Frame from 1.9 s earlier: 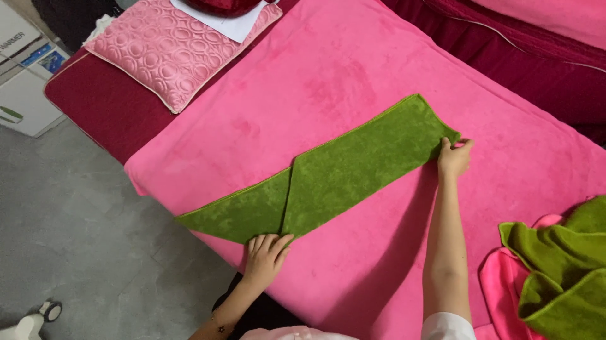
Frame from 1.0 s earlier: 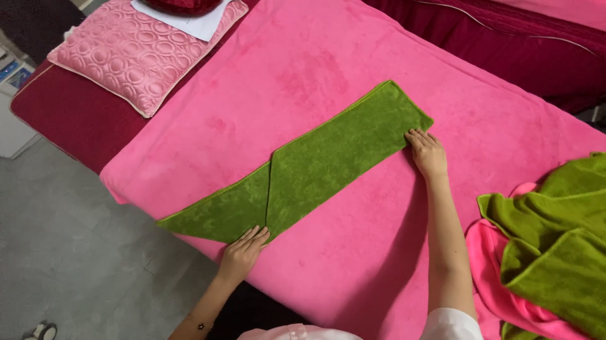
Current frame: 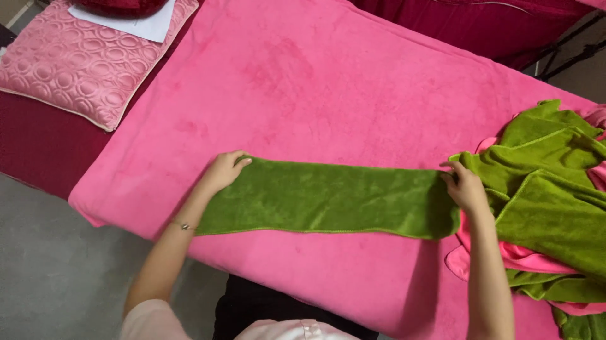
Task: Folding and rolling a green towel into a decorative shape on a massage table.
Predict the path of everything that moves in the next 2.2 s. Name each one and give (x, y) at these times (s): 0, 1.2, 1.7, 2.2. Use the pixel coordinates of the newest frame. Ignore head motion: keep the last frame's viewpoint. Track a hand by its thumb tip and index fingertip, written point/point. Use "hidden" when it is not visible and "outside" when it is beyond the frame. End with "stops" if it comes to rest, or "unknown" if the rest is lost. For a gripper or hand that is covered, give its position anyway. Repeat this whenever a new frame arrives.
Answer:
left hand: (250, 161)/(251, 159) (263, 198)/(248, 184) (362, 262)/(363, 241) (349, 247)/(349, 226)
right hand: (442, 176)/(441, 165) (434, 321)/(462, 318) unknown

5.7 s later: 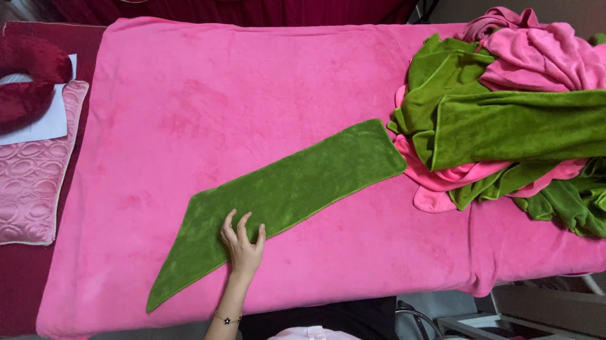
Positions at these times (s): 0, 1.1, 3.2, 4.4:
smartphone: hidden hidden outside (496, 287)
left hand: (261, 226)/(249, 215) (261, 226)/(250, 215) (343, 257)/(344, 241) (447, 309)/(460, 288)

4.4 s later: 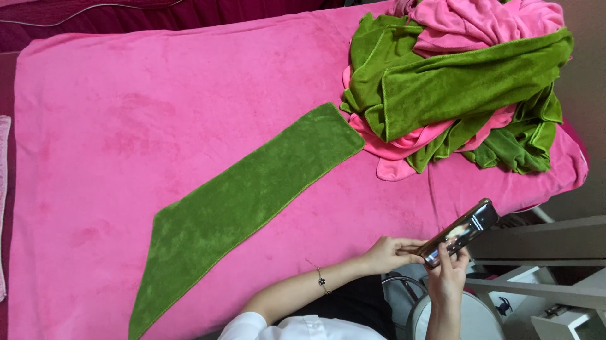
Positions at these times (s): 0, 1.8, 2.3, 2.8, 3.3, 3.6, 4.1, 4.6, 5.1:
green towel: (246, 195) (246, 195) (247, 193) (255, 193) (244, 201) (239, 198) (246, 201) (242, 214) (220, 209)
left hand: (422, 263)/(430, 241) (165, 237)/(139, 241) (152, 283)/(141, 295) (174, 220)/(158, 216) (329, 112)/(322, 107) (327, 96)/(317, 109) (267, 143)/(268, 131) (248, 159)/(252, 148) (295, 182)/(266, 148)
right hand: (443, 245)/(455, 241) (447, 238)/(469, 236) (342, 122)/(341, 107) (330, 125)/(349, 117) (350, 144)/(359, 144) (348, 146)/(357, 143) (303, 185)/(303, 177) (278, 212)/(281, 203) (263, 158)/(270, 135)

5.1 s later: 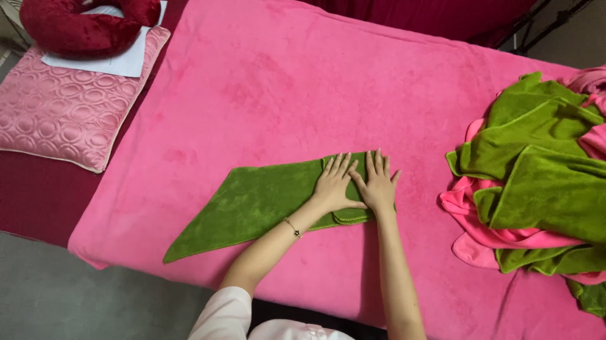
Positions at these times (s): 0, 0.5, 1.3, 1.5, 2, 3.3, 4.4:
green towel: (289, 194) (289, 194) (301, 211) (317, 210) (329, 209) (329, 212) (314, 206)
left hand: (366, 209)/(356, 161) (346, 217)/(336, 165) (364, 162)/(373, 159) (376, 159)/(381, 155) (385, 159)/(384, 160) (378, 170)/(385, 172) (378, 231)/(370, 190)
right hand: (350, 170)/(367, 152) (370, 214)/(398, 198) (383, 209)/(389, 211) (396, 208)/(405, 209) (406, 220)/(403, 211) (393, 211)/(393, 203) (384, 194)/(390, 177)

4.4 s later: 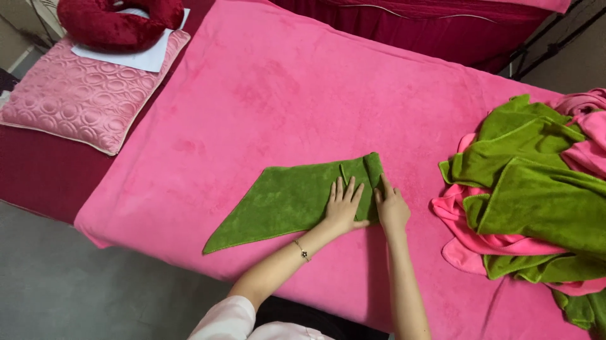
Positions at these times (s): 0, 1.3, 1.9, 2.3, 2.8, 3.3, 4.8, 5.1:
green towel: (308, 196) (306, 188) (304, 187) (301, 187) (302, 189) (325, 200) (332, 195) (332, 200)
left hand: (367, 224)/(362, 185) (369, 161)/(358, 150) (370, 169)/(350, 159) (362, 167)/(347, 160) (359, 164)/(343, 156) (357, 168)/(364, 154) (363, 157)/(364, 157) (353, 179)/(366, 167)
right hand: (376, 190)/(382, 175) (371, 194)/(382, 189) (355, 202)/(361, 192) (361, 200)/(365, 199) (361, 202)/(374, 193) (358, 209)/(365, 196) (367, 203)/(372, 197) (366, 203)/(366, 197)

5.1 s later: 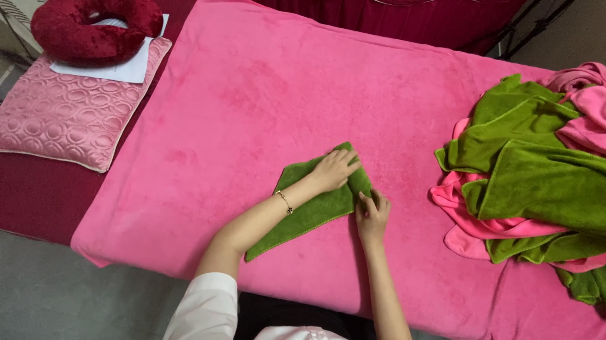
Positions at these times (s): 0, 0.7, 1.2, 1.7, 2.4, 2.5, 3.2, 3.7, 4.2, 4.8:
green towel: (327, 200) (319, 191) (314, 196) (316, 195) (310, 199) (309, 199) (319, 200) (326, 198) (327, 198) (332, 197)
left hand: (347, 177)/(359, 163) (294, 217)/(277, 199) (265, 227)/(256, 231) (301, 170)/(290, 170) (262, 239)/(249, 249) (254, 245)/(242, 256) (332, 170)/(354, 158) (336, 158)/(349, 156) (329, 175)/(343, 164) (338, 178)/(353, 161)
right hand: (362, 200)/(361, 194) (353, 187)/(369, 177) (350, 187)/(357, 169) (351, 188)/(358, 170) (352, 188)/(357, 171) (351, 189)/(357, 171) (351, 197)/(357, 184) (362, 194)/(372, 178) (358, 198)/(379, 185) (361, 192)/(371, 184)

